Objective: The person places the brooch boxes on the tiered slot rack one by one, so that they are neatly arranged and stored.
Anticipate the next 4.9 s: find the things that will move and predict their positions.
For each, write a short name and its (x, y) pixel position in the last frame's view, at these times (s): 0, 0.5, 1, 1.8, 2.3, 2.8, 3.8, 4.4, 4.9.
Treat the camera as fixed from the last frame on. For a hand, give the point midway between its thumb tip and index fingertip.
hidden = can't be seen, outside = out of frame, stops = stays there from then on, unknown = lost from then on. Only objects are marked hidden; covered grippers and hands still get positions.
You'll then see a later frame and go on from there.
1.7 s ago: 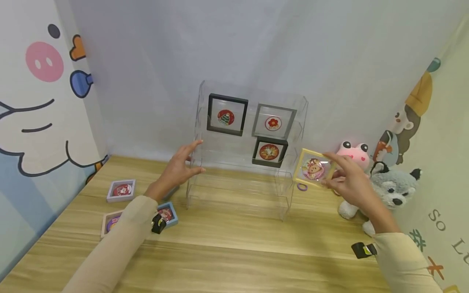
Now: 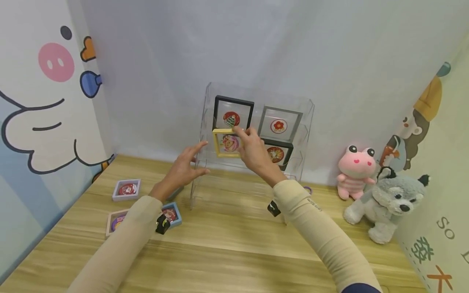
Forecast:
left hand: (207, 157) (207, 157) (206, 157) (207, 157) (207, 156) (204, 155) (177, 183) (175, 186) (173, 188)
right hand: (233, 138) (232, 142) (236, 140) (286, 165) (282, 190) stops

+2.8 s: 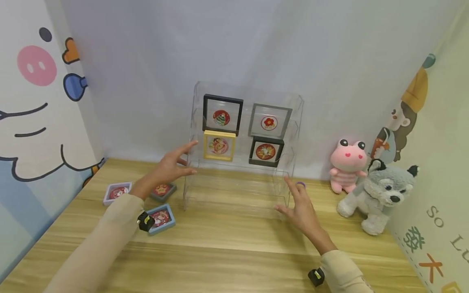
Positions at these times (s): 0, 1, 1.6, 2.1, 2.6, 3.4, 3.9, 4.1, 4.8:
small gray brooch box: (162, 190) (163, 189) (164, 189) (163, 189) (161, 188) (160, 187) (156, 163) (165, 159) (213, 166)
left hand: (195, 155) (170, 185) (168, 188) (166, 189) (164, 188) (161, 179) (155, 158) (164, 155) (211, 162)

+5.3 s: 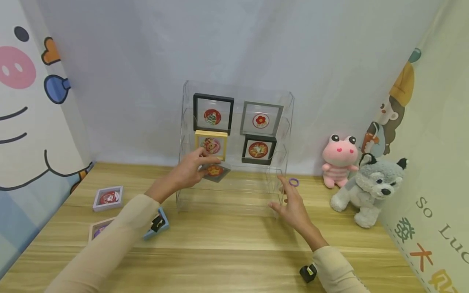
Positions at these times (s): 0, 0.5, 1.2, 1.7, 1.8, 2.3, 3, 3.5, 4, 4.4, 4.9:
pale pink box with purple brooch: (102, 231) (102, 231) (102, 231) (102, 231) (102, 231) (102, 231) (102, 231) (102, 231) (111, 228) stops
left hand: (213, 166) (213, 167) (207, 166) (205, 167) (205, 166) (200, 165) (153, 174) (132, 205) (117, 218) (115, 223) (116, 224)

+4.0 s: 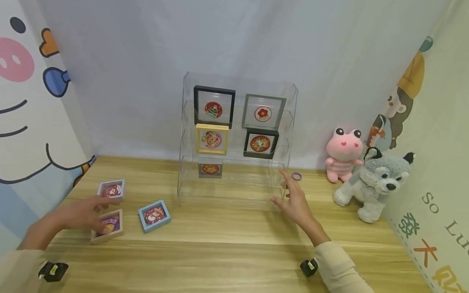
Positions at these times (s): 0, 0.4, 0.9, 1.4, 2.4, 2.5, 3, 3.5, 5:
pale pink box with purple brooch: (108, 225) (107, 226) (108, 225) (110, 215) (127, 204) (132, 202) (167, 192) (211, 178) (257, 170)
left hand: (119, 212) (118, 217) (119, 218) (118, 207) (132, 194) (136, 193) (169, 184) (210, 174) (253, 165)

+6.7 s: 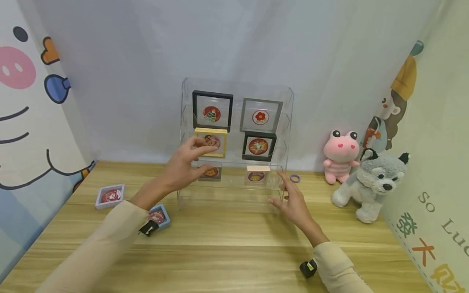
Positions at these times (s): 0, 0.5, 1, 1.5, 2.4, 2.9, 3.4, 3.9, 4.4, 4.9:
light blue brooch box: (155, 218) (155, 218) (155, 218) (155, 219) (153, 220) (150, 220) (148, 219) (147, 221) (157, 212) (183, 208)
left hand: (214, 158) (177, 173) (161, 199) (158, 211) (156, 214) (154, 214) (153, 214) (152, 210) (159, 200) (182, 198)

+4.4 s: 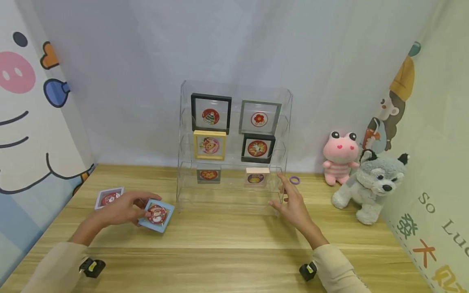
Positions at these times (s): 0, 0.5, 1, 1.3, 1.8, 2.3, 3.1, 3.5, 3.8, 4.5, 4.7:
light blue brooch box: (156, 215) (181, 211) (211, 202) (227, 196) (242, 194) (248, 197) (251, 202) stops
left hand: (158, 203) (181, 200) (208, 194) (223, 190) (236, 188) (244, 192) (244, 194) (246, 195) (242, 192) (167, 171) (146, 169)

